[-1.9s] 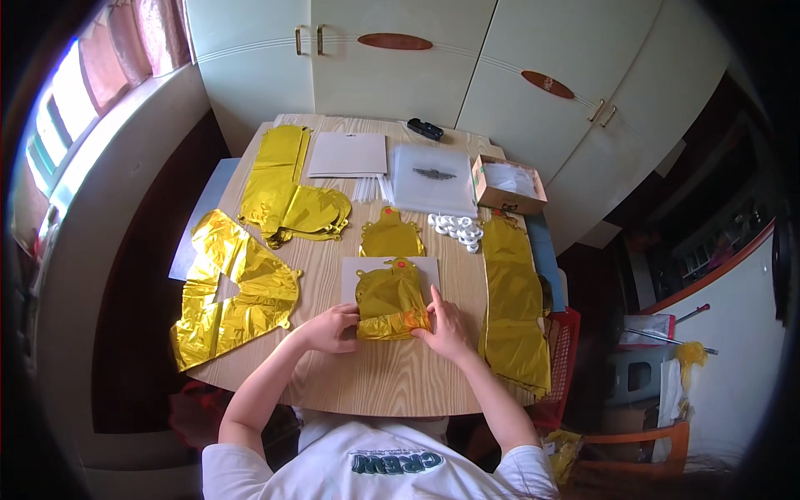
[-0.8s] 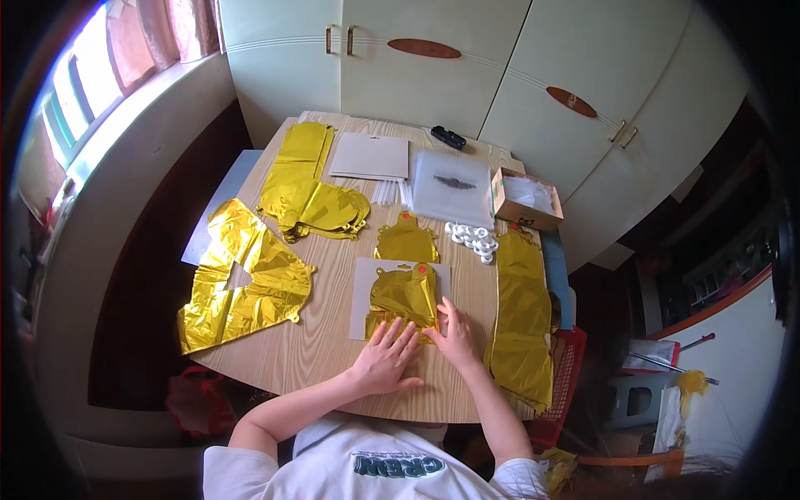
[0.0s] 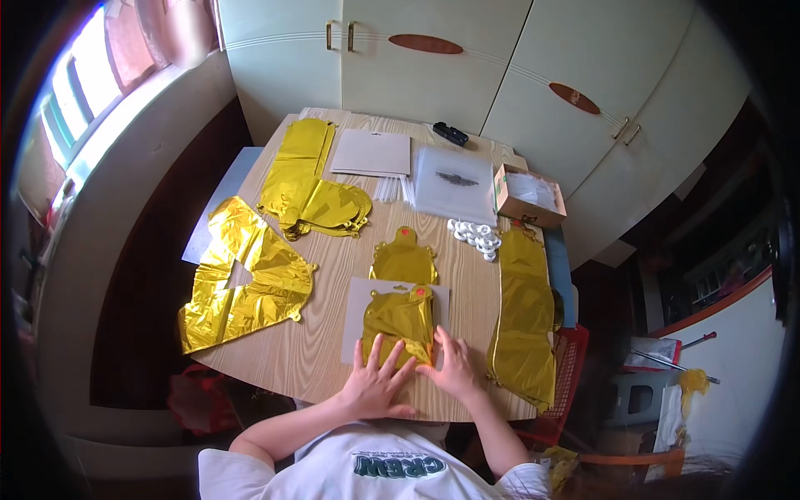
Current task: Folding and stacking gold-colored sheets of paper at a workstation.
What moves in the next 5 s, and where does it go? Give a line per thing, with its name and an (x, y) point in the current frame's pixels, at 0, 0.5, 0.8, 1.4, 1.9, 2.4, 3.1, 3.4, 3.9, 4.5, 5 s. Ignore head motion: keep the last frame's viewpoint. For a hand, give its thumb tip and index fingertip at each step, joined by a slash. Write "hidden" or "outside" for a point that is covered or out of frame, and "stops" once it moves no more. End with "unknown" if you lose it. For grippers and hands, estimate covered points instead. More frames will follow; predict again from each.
grey cardboard backing card: (355, 316) (351, 331) (351, 332) (351, 332) (351, 332) (351, 332) (351, 332) (351, 331) (419, 278) (485, 311) (484, 314)
left hand: (415, 410)/(414, 358) (413, 422)/(416, 368) (414, 422)/(417, 369) (414, 422)/(420, 371) (412, 422)/(420, 373) (412, 422)/(415, 367) unknown
right hand: (416, 368)/(441, 324) (418, 376)/(436, 341) (423, 362)/(442, 326) (422, 327)/(425, 298) (413, 370)/(415, 332) (418, 371)/(423, 330) (422, 326)/(433, 295) (429, 304)/(438, 293) (473, 273)/(474, 274) (536, 297)/(538, 292) (422, 323)/(434, 325)

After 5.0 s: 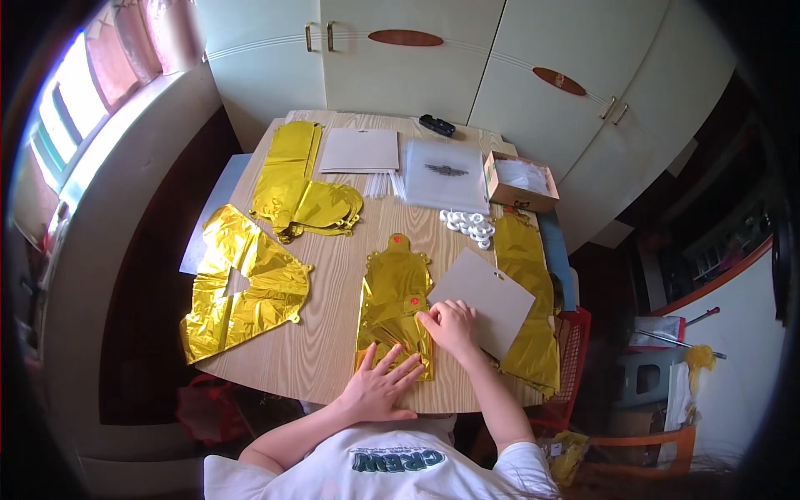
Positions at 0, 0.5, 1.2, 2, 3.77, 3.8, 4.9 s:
gold foil balloon with red stickers: (395, 310) (395, 310) (395, 311) (399, 308) (394, 337) (392, 337) (396, 343)
left hand: (418, 415)/(423, 365) (418, 415)/(426, 367) (374, 401)/(377, 371) (374, 404)/(369, 366) stops
right hand: (421, 316)/(434, 317) (420, 317)/(432, 320) (404, 367)/(400, 343) (390, 373)/(391, 347) (373, 286)/(375, 281) (371, 293)/(373, 287) (372, 313)/(365, 300)

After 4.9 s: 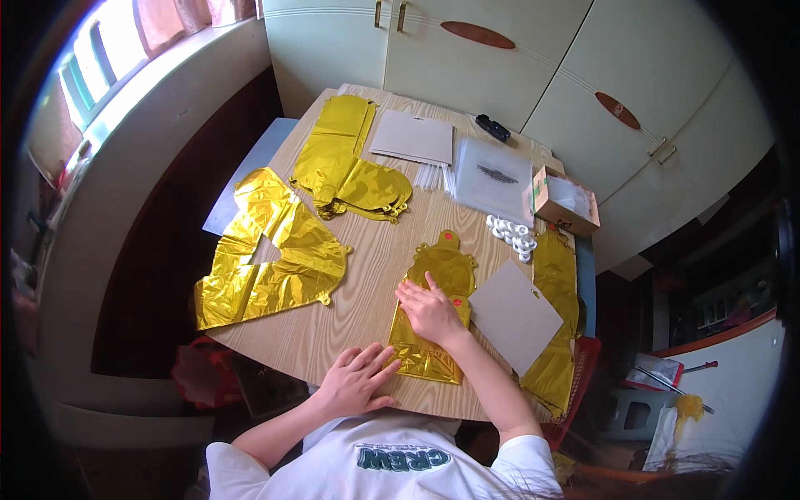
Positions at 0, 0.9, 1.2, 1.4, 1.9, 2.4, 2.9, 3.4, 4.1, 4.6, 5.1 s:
gold foil balloon with red stickers: (422, 341) (435, 308) stops
left hand: (394, 399)/(397, 360) (390, 400)/(394, 360) (391, 407)/(393, 365) (403, 416)/(404, 374) (408, 419)/(411, 370) unknown
right hand: (402, 306)/(398, 292) (435, 381)/(435, 364) (427, 397)/(431, 378) unknown

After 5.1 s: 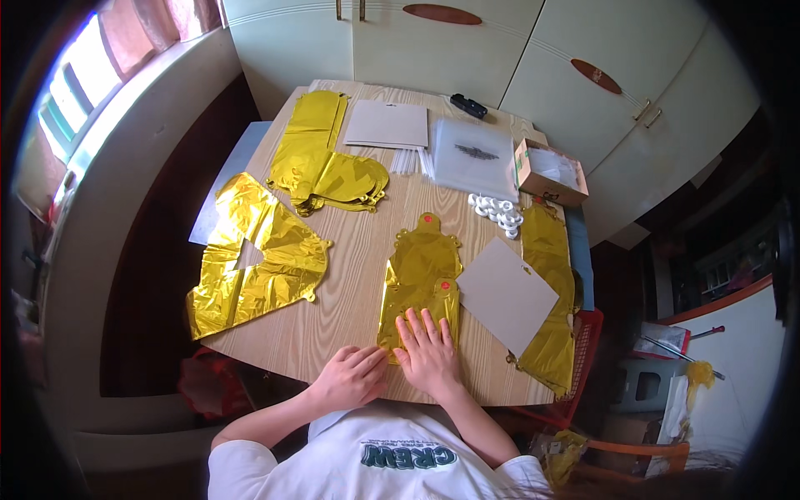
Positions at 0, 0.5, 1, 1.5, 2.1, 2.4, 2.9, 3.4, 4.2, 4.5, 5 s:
grey cardboard backing card: (508, 295) (508, 295) (508, 295) (508, 295) (508, 295) (505, 302) (498, 310) (494, 311) (549, 319) stops
left hand: (383, 386)/(385, 360) (383, 380)/(385, 347) (379, 350)/(385, 318) (384, 319)/(390, 272) (402, 333)/(403, 289) (424, 396)/(436, 352) unknown

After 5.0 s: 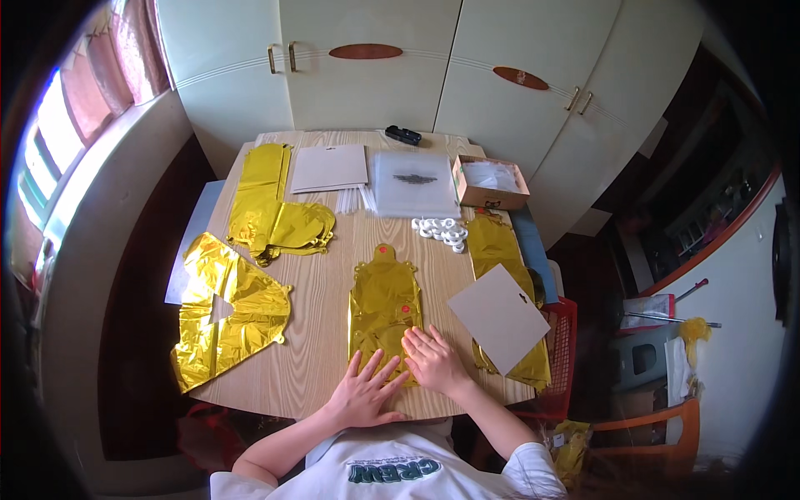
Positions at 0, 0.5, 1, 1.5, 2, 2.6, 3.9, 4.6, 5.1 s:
gold foil balloon with red stickers: (384, 317) (384, 317) (385, 317) (389, 316) (385, 319) (385, 319) (380, 295) stops
grey cardboard backing card: (499, 317) (499, 317) (499, 317) (499, 317) (493, 320) (472, 317) (392, 366) (393, 358) (393, 357)
right hand: (407, 360)/(405, 340) (401, 332)/(410, 310) (401, 307)/(410, 281) (409, 265)/(417, 237) (501, 318)/(522, 278) (501, 274)/(494, 265) (407, 304)/(399, 291) (406, 291)/(405, 272) (400, 286)/(413, 257)

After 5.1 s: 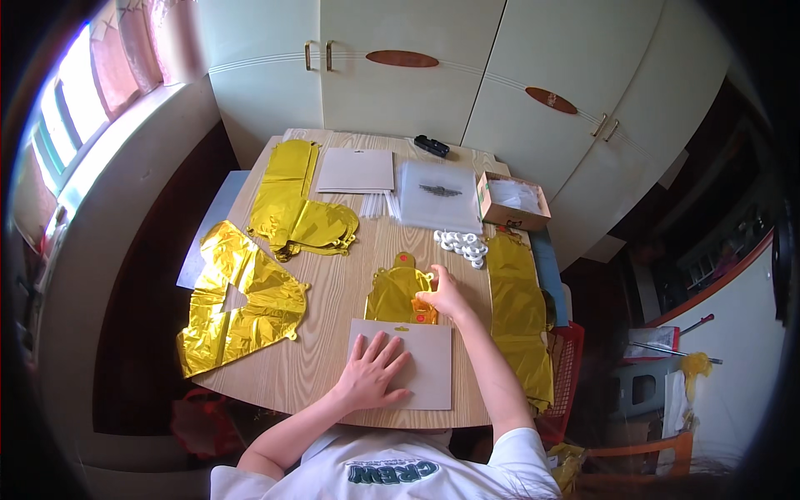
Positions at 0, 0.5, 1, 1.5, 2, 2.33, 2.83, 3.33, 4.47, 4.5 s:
gold foil balloon with red stickers: (399, 299) (401, 296) (400, 294) (403, 305) (400, 342) (399, 345) (406, 357) (405, 366) (398, 356) (398, 356)
grey cardboard backing card: (408, 365) (407, 365) (408, 363) (415, 375) (423, 385) (430, 388) (428, 387) (427, 392) (421, 397) (421, 397)
right hand: (416, 295)/(432, 268) (419, 295)/(426, 291) (419, 295)/(424, 293) (420, 314)/(417, 310) (428, 352)/(419, 343) (424, 351)/(419, 347) (425, 351)/(421, 348) (425, 363)/(413, 351) (404, 357)/(422, 320) (404, 358)/(422, 320)

